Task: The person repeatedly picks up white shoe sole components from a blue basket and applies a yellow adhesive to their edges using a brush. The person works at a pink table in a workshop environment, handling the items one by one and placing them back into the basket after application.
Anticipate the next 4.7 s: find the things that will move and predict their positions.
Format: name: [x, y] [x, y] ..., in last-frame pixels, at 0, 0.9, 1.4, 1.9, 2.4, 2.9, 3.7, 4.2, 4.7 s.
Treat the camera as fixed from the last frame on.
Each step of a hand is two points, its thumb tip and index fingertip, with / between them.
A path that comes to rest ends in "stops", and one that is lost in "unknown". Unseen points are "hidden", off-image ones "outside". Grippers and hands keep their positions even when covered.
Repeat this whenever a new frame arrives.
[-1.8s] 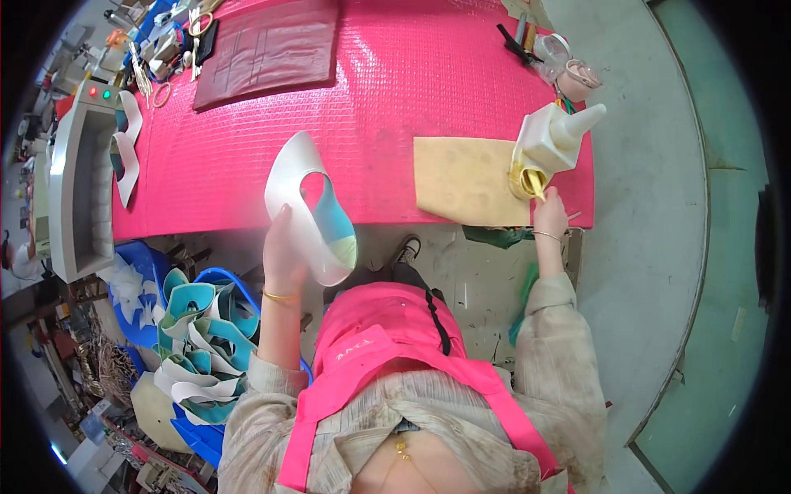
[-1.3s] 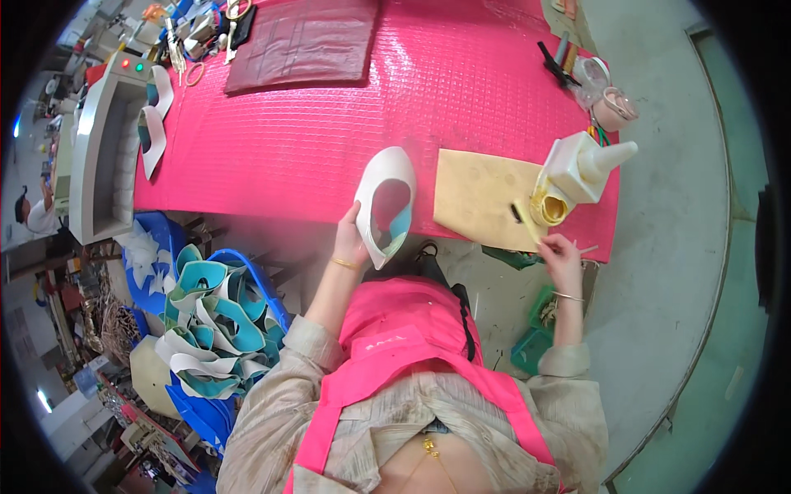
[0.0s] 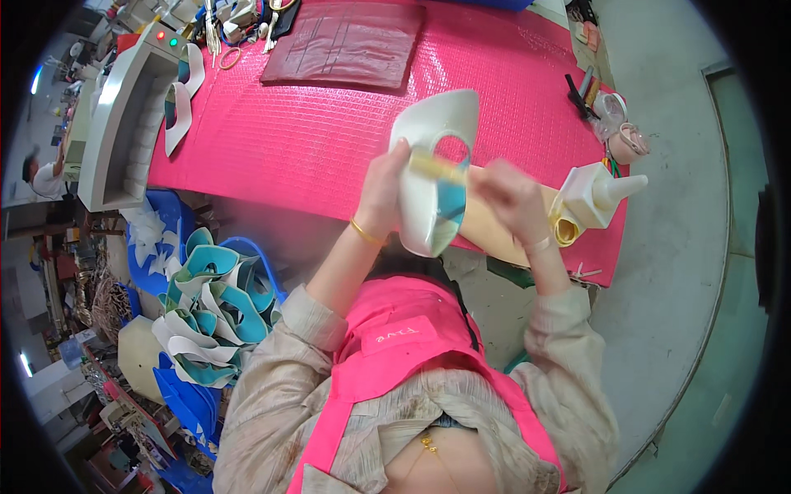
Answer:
yellow glue brush: [445, 170] [563, 246] [553, 189] [531, 218] [519, 180] [552, 142] [474, 206] [436, 165] [293, 137]
white shoe upper with teal lining: [433, 170] [445, 162] [507, 172] [492, 193] [489, 176] [495, 163] [453, 178] [388, 166] [215, 103]
left hand: [403, 141]/[425, 151] [441, 150]/[447, 137] [528, 221]/[526, 190] [498, 158]/[511, 148] [471, 115]/[491, 118] [478, 156]/[486, 154] [412, 136]/[437, 139] [359, 158]/[376, 149] [190, 126]/[199, 114]
right hand: [478, 195]/[479, 179] [567, 261]/[572, 261] [573, 221]/[577, 210] [543, 244]/[550, 236] [528, 212]/[535, 203] [549, 169]/[545, 159] [494, 223]/[499, 214] [452, 197]/[457, 183] [309, 137]/[307, 130]

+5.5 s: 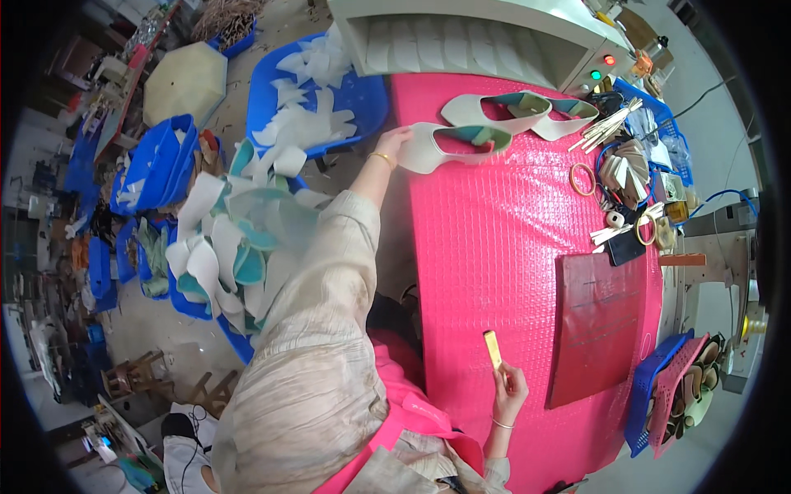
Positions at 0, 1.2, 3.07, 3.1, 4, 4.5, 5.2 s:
yellow glue brush: [494, 353] [444, 351] [409, 411] [439, 434] [601, 472] [607, 454] outside
white shoe upper with teal lining: [455, 144] [449, 108] stops
bunch of white and teal shoe uppers: hidden hidden [338, 331] [359, 346] [577, 394] [579, 382] [579, 382]
white shoe upper with teal lining: hidden hidden hidden hidden hidden [550, 478] [477, 485]
left hand: [411, 131]/[413, 129] [271, 171]/[263, 153] [263, 419]/[254, 395] [278, 437]/[271, 415] [545, 468]/[578, 459] [524, 465]/[539, 469] outside/[472, 493]
right hand: [494, 372]/[501, 366] [451, 370]/[454, 363] [362, 393]/[373, 414] [390, 412]/[401, 435] [594, 463]/[586, 467] [602, 435]/[597, 443] outside

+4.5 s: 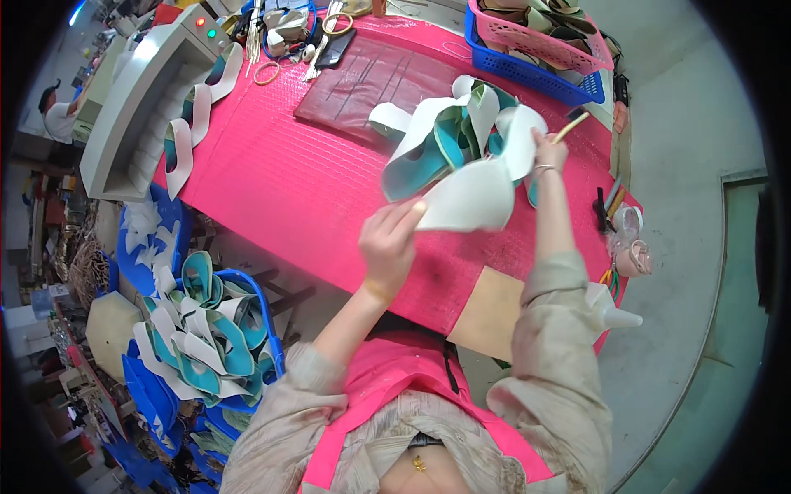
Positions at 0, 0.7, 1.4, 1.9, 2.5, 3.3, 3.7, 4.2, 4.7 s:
yellow glue brush: [566, 128] [467, 332] [556, 352] [514, 333] [524, 349] [553, 343] [559, 371] [559, 347] [516, 345]
white shoe upper with teal lining: [467, 198] [431, 306] [485, 361] [495, 344] [523, 370] [521, 353] [549, 371] [535, 383] [517, 332]
left hand: [410, 223]/[424, 206] [402, 313]/[432, 306] [458, 338]/[465, 339] [468, 320]/[478, 322] [492, 336]/[502, 339] [496, 326]/[503, 307] [532, 361]/[530, 329] [522, 344]/[529, 326] [505, 272]/[522, 272]
right hand: [531, 127]/[543, 136] [431, 340]/[445, 342] [556, 361]/[562, 361] [523, 349]/[527, 344] [530, 373]/[534, 364] [555, 354]/[559, 352] [557, 392]/[559, 385] [560, 369]/[572, 360] [529, 347]/[537, 342]

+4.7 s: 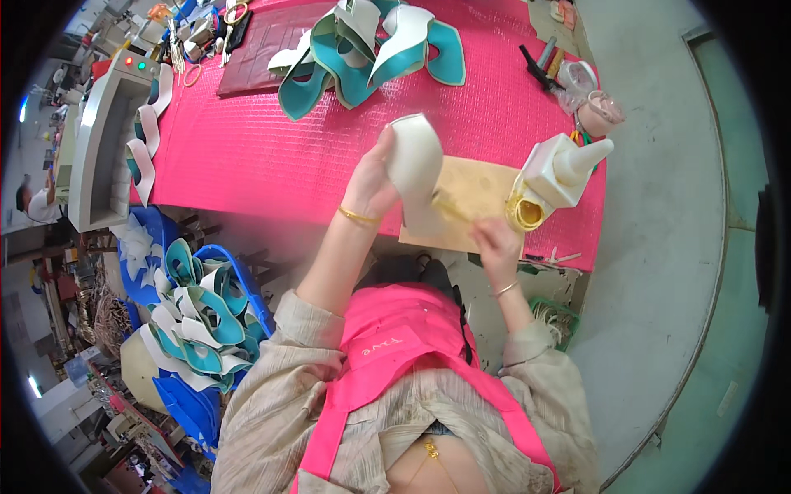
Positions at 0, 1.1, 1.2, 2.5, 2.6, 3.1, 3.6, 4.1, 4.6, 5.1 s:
yellow glue brush: [455, 212] [447, 200] [457, 242] [275, 181] [277, 180] [253, 130] [287, 77] [473, 42] [504, 87] [515, 201]
white shoe upper with teal lining: [414, 175] [427, 202] [415, 205] [252, 173] [206, 150] [197, 89] [179, 81] stops
white shoe upper with teal lining: hidden hidden hidden hidden hidden [391, 39] [391, 39] [401, 44] [417, 106] [369, 216]
left hand: [385, 123]/[415, 123] [402, 170]/[414, 162] [398, 170]/[413, 166] [217, 183]/[224, 166] [181, 169]/[184, 155] [180, 105]/[183, 101] [207, 65]/[211, 60] [354, 28]/[365, 19] [379, 73]/[393, 65] [359, 204]/[357, 202]
right hand: [474, 212]/[479, 202] [469, 217]/[473, 207] [479, 254]/[481, 244] [297, 195]/[290, 181] [297, 181]/[292, 172] [260, 131]/[261, 124] [280, 90]/[288, 83] [454, 43]/[466, 45] [450, 91]/[474, 82] [519, 218]/[531, 210]

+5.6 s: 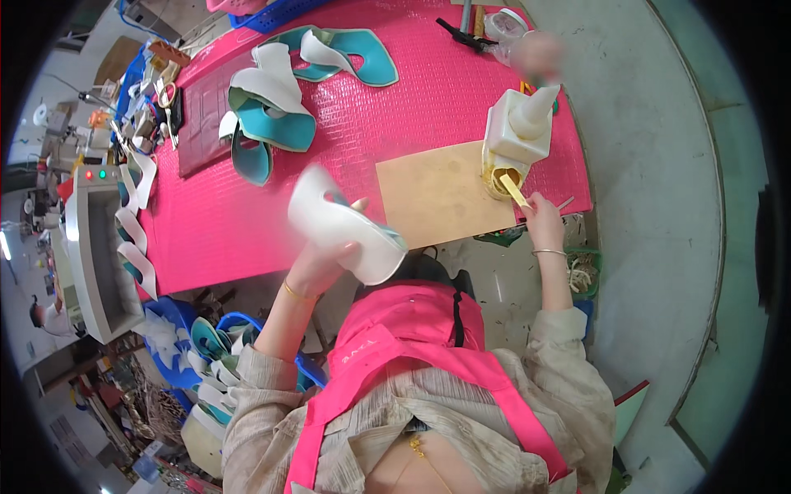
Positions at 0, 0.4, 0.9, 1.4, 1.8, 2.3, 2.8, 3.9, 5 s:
yellow glue brush: [515, 193] [513, 213] [424, 177] [423, 172] [408, 266] [522, 192] [504, 207] [420, 184] [421, 229]
white shoe upper with teal lining: [345, 226] [427, 212] [396, 220] [397, 226] [388, 204] [344, 209] [366, 191] [386, 190] [371, 223]
left hand: [360, 242]/[365, 199] [409, 214]/[426, 213] [365, 228]/[384, 229] [367, 218]/[389, 211] [340, 199]/[370, 193] [298, 194]/[332, 183] [389, 216]/[350, 169] [332, 158]/[356, 144] [324, 200]/[359, 189]
right hand: [523, 206]/[530, 205] [526, 231]/[528, 220] [436, 188]/[438, 180] [438, 187]/[437, 180] [444, 258]/[431, 243] [533, 207]/[534, 197] [523, 236]/[519, 222] [440, 201]/[439, 188] [451, 240]/[444, 226]

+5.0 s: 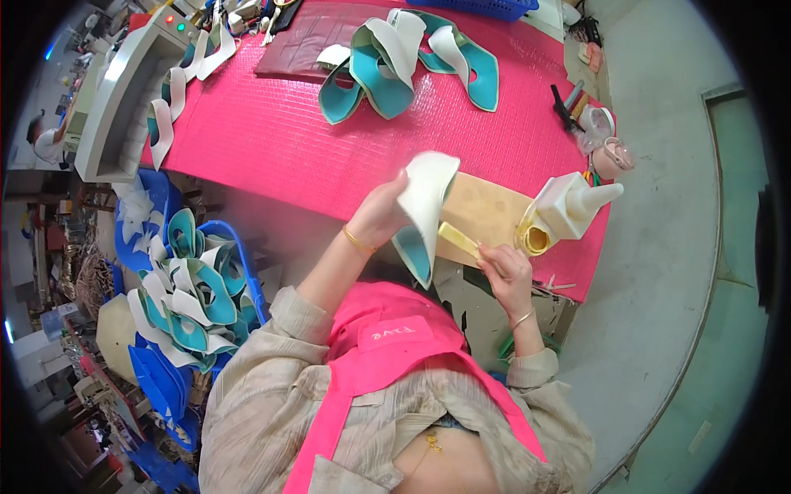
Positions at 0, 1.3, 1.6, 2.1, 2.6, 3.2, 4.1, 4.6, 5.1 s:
yellow glue brush: [462, 242] [290, 130] [344, 86] [420, 36] [550, 121] [538, 255] [486, 210] [471, 275] [544, 260]
white shoe upper with teal lining: [424, 214] [211, 75] [200, 89] stops
white shoe upper with teal lining: hidden hidden [362, 43] [362, 51] [449, 73] [423, 136] [452, 236] [482, 242] [453, 193]
left hand: [403, 170]/[431, 180] [189, 98]/[194, 92] [180, 132]/[186, 133] [376, 21]/[389, 24] [372, 43]/[389, 55] [395, 129]/[411, 133] [430, 216]/[443, 223] [456, 211]/[468, 223] [421, 160]/[443, 173]
right hand: [481, 264]/[483, 249] [305, 136]/[301, 125] [339, 94]/[349, 82] [395, 50]/[403, 58] [507, 113]/[514, 115] [533, 269]/[542, 265] [490, 229]/[494, 222] [492, 293]/[491, 281] [549, 278]/[552, 271]

